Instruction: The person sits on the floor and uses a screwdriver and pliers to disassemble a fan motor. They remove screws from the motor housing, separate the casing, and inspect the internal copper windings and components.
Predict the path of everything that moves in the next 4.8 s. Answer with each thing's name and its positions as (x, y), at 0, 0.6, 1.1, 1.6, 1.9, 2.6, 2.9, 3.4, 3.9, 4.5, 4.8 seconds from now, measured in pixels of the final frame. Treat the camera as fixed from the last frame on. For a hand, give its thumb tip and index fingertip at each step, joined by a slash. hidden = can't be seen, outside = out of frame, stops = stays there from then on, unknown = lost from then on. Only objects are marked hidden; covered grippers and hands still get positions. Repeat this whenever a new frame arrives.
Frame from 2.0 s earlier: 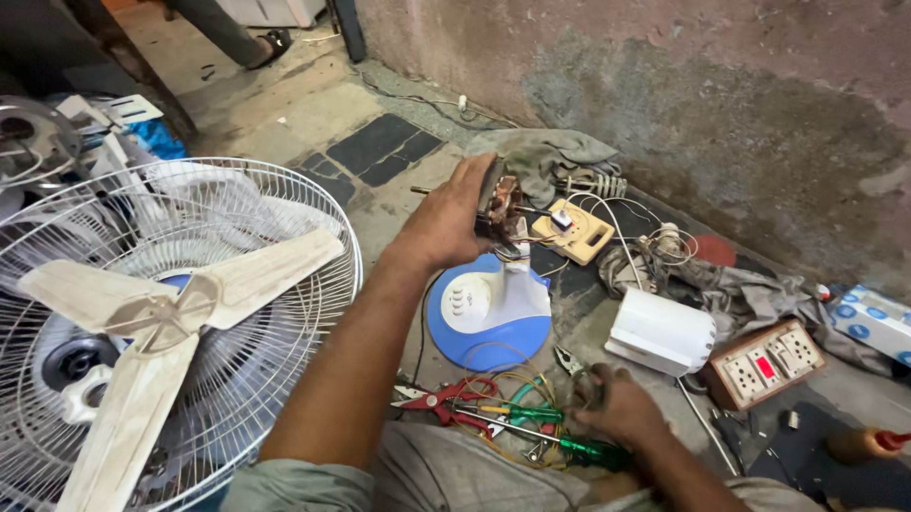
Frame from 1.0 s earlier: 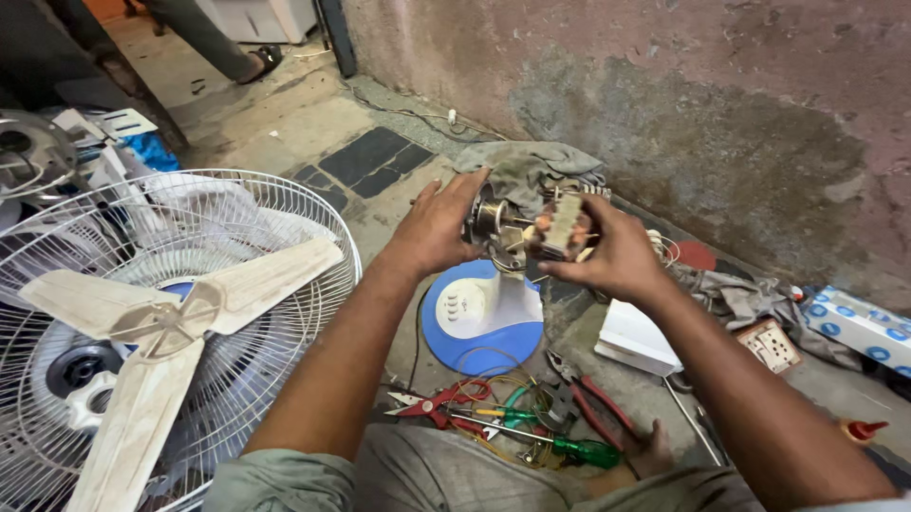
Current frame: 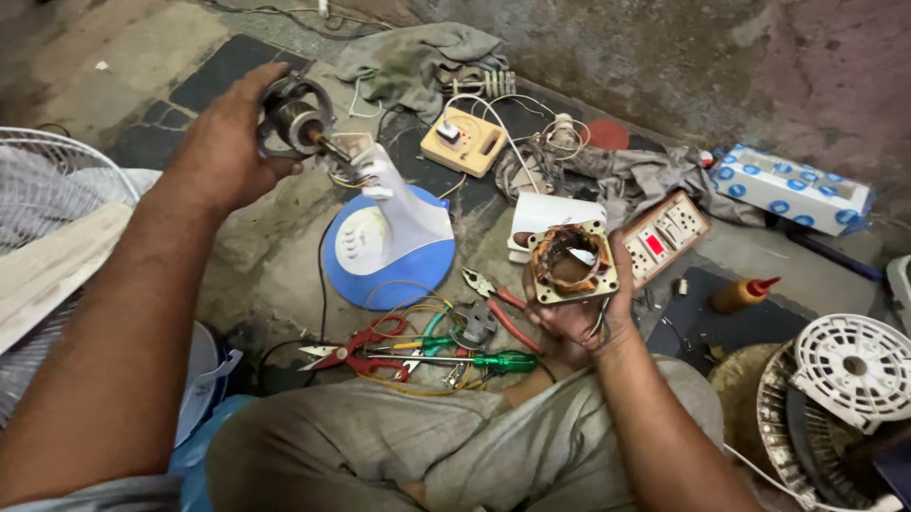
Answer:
copper-wound motor stator: (572, 262) (536, 244) (500, 260) (487, 266) (490, 264) (489, 323) (470, 375) (457, 405) (502, 247) (491, 256) (494, 258)
left hand: (298, 169)/(280, 67) (307, 190)/(273, 127) (470, 235)/(471, 223) (451, 239)/(475, 243) (439, 243)/(458, 240) (456, 325)/(448, 317) (431, 364)/(433, 358) (414, 370)/(414, 364) (350, 237)/(324, 222) (356, 191)/(355, 189) (353, 190)/(354, 183)
right hand: (628, 228)/(516, 242) (577, 225)/(523, 234) (520, 258)/(502, 246) (518, 264)/(498, 250) (507, 272)/(507, 244) (494, 335)/(501, 297) (467, 385)/(488, 339) (466, 405)/(479, 348) (508, 263)/(515, 238) (498, 264)/(503, 244) (500, 266)/(507, 248)

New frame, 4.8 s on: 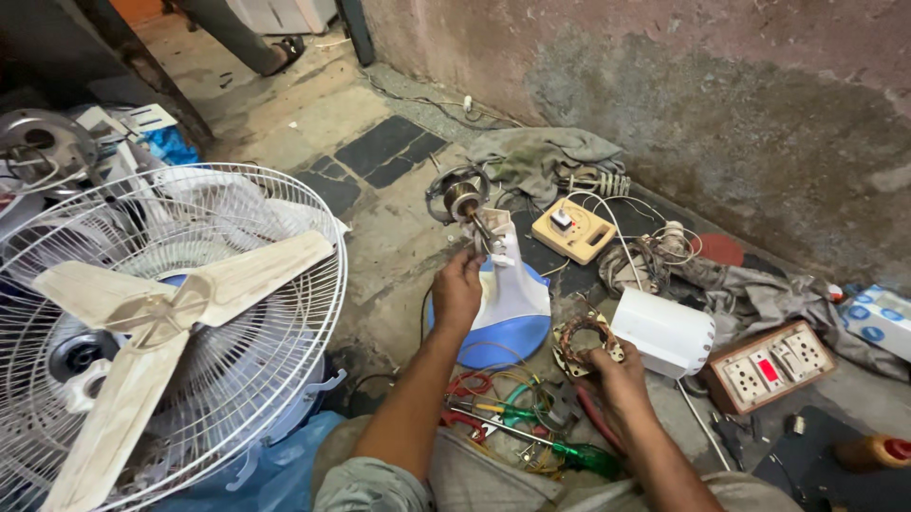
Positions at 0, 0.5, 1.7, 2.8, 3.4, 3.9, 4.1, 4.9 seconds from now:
copper-wound motor stator: (587, 343) (585, 348) (570, 339) (568, 352) (595, 362) (592, 366) (587, 375) (556, 368)
left hand: (476, 258)/(478, 252) (485, 289)/(482, 281) (542, 341)/(559, 337) (569, 362)/(560, 338) (608, 402)/(574, 328) (588, 375)/(571, 326) (572, 360)/(563, 326) (528, 341)/(534, 336)
right hand: (592, 351)/(600, 336) (589, 357)/(603, 339) (621, 346)/(582, 338) (602, 354)/(583, 342) (600, 357)/(603, 340) (604, 356)/(616, 348) (603, 363)/(616, 349) (565, 390)/(584, 328)

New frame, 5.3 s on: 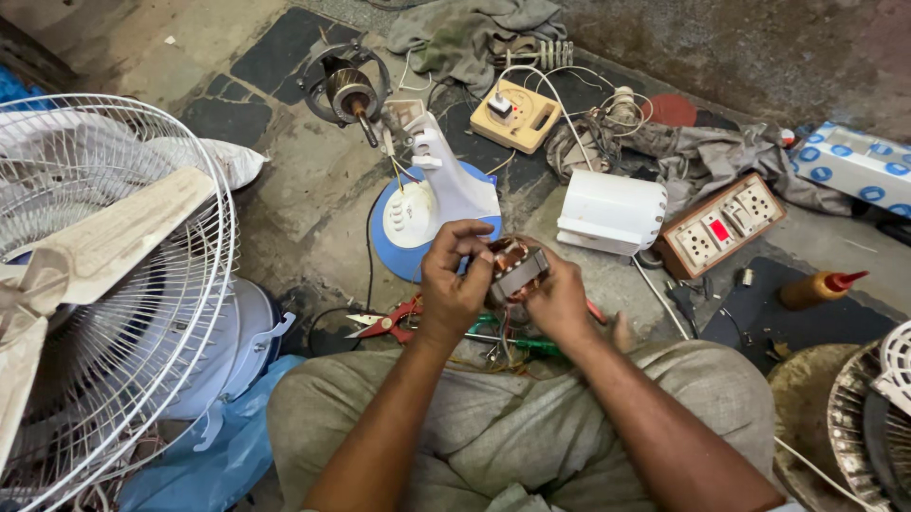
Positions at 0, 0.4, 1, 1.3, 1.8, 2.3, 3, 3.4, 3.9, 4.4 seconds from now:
copper-wound motor stator: (517, 270) (520, 265) (521, 268) (523, 268) (524, 266) (544, 227) (554, 226) (537, 217) (518, 190) (548, 178)
fan motor housing with rotor and shaft: (347, 87) (347, 87) (347, 87) (347, 87) (347, 87) (347, 87) (363, 66) (368, 69) (377, 90) (385, 86)
left hand: (486, 253)/(486, 231) (507, 271)/(497, 238) (510, 264)/(505, 236) (494, 249)/(494, 232) (503, 243)/(505, 231) (352, 157)/(347, 132) (383, 105)/(341, 34) (370, 84)/(348, 24) (375, 57)/(353, 60) (341, 42)/(366, 45)
right hand: (514, 281)/(513, 242) (540, 269)/(535, 222) (540, 268)/(533, 226) (532, 272)/(528, 229) (524, 267)/(519, 249) (554, 233)/(543, 233) (564, 227)/(556, 227) (533, 210)/(531, 183) (516, 196)/(513, 160) (535, 173)/(515, 182)

